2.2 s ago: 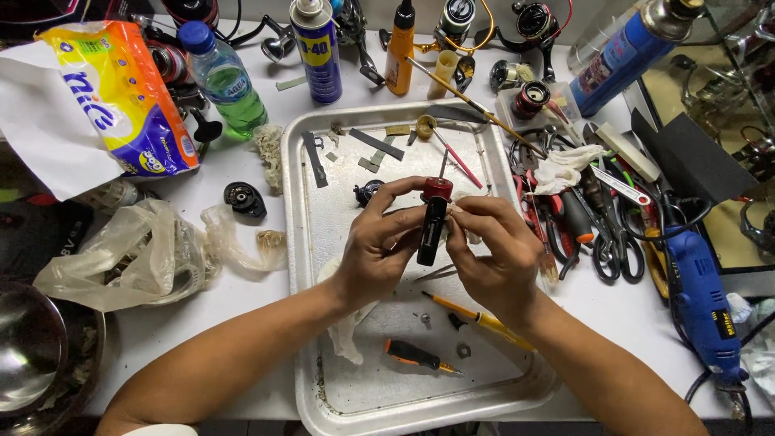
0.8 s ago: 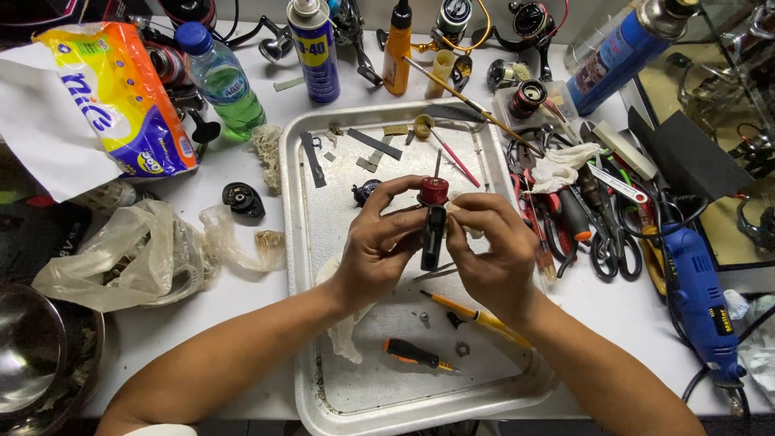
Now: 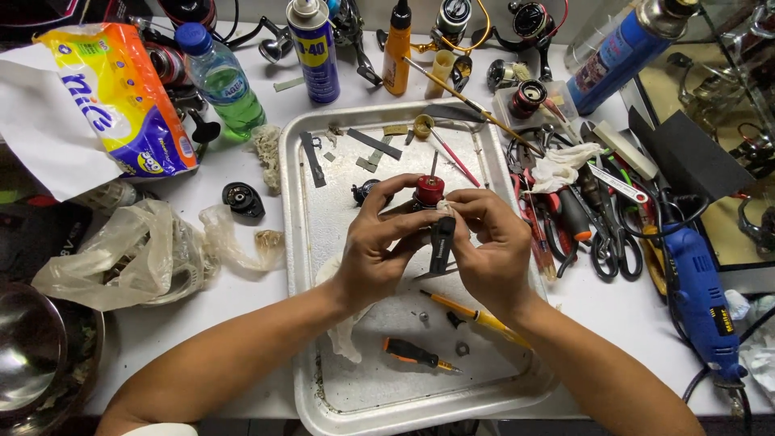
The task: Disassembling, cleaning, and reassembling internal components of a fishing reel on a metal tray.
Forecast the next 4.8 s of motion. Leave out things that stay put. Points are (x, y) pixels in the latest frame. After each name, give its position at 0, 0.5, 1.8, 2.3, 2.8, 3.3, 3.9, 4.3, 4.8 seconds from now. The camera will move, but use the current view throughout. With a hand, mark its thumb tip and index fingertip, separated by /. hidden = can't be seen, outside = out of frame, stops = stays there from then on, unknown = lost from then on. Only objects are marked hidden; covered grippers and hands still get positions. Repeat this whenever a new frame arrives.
crumpled stained white tissue: (447, 210) (448, 207) (351, 358) stops
small black round cap: hidden hidden hidden hidden hidden hidden hidden (448, 214) (429, 239)
left hand: (429, 232)/(439, 209) (431, 235)/(443, 214) (401, 186)/(424, 178) (430, 226)/(433, 194) (427, 227)/(430, 206) (428, 223)/(431, 197) (430, 231)/(406, 168) (425, 227)/(427, 190) (427, 232)/(428, 196)
right hand: (448, 208)/(448, 209) (451, 209)/(447, 207) (442, 229)/(438, 232) (449, 201)/(446, 241) (452, 208)/(452, 240) (445, 209)/(444, 208) (447, 215)/(438, 220) (436, 237)/(449, 216) (467, 191)/(449, 233)

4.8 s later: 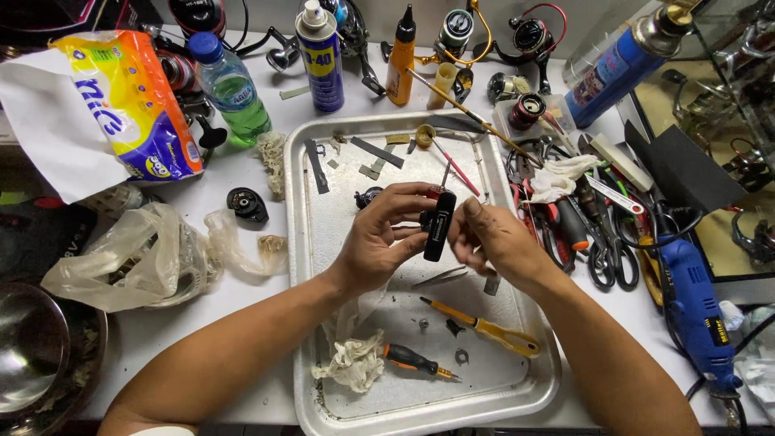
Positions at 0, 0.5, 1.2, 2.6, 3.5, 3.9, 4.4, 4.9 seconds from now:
black and red fishing reel body: (435, 218) (412, 193) (400, 189) (412, 190) (433, 210) (434, 216) (428, 214) (444, 243)
crumpled stained white tissue: (352, 362) (352, 362) (352, 362) (420, 278) (451, 220) (452, 227) (443, 230) (467, 266)
small black round cap: (431, 242) (412, 265) stops
left hand: (430, 238)/(432, 202) (391, 179)/(408, 172) (378, 179)/(392, 173) (399, 190)/(402, 171) (431, 232)/(434, 214) (429, 237)/(434, 217) (431, 229)/(425, 212) (444, 246)/(440, 259)
right hand: (469, 198)/(451, 239) (454, 200)/(461, 216) (444, 215)/(447, 218) (432, 287)/(428, 266) (452, 221)/(452, 216) (457, 226)/(453, 220) (454, 234)/(445, 240) (453, 232)/(458, 239)

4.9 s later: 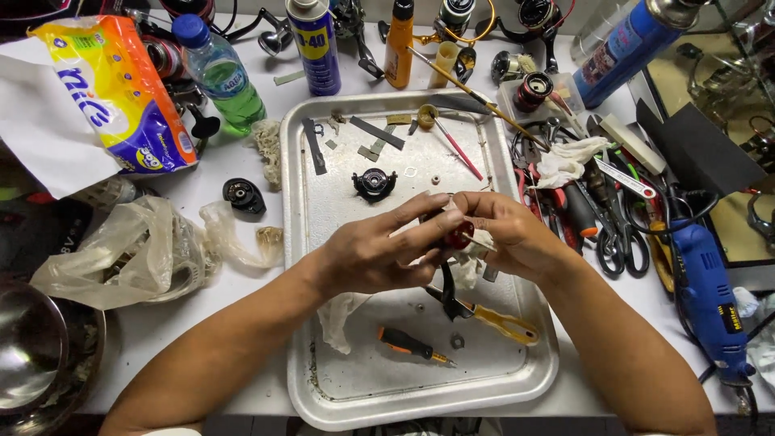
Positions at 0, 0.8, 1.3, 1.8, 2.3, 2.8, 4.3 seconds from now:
black and red fishing reel body: (446, 234) (421, 195) (424, 201) (410, 208) (412, 236) (414, 240) (401, 197)
crumpled stained white tissue: (470, 257) (442, 212) (428, 215) (342, 361) stops
left hand: (446, 237)/(441, 251) (417, 199)/(420, 168) (419, 199)/(425, 179) (398, 192)/(411, 183) (409, 218)/(422, 214) (396, 207)/(441, 225) (416, 218)/(415, 188)
right hand: (455, 221)/(460, 229) (451, 207)/(454, 189) (435, 221)/(429, 222) (387, 317)/(381, 300) (413, 251)/(412, 217) (406, 260)/(413, 221) (487, 329)/(494, 308)

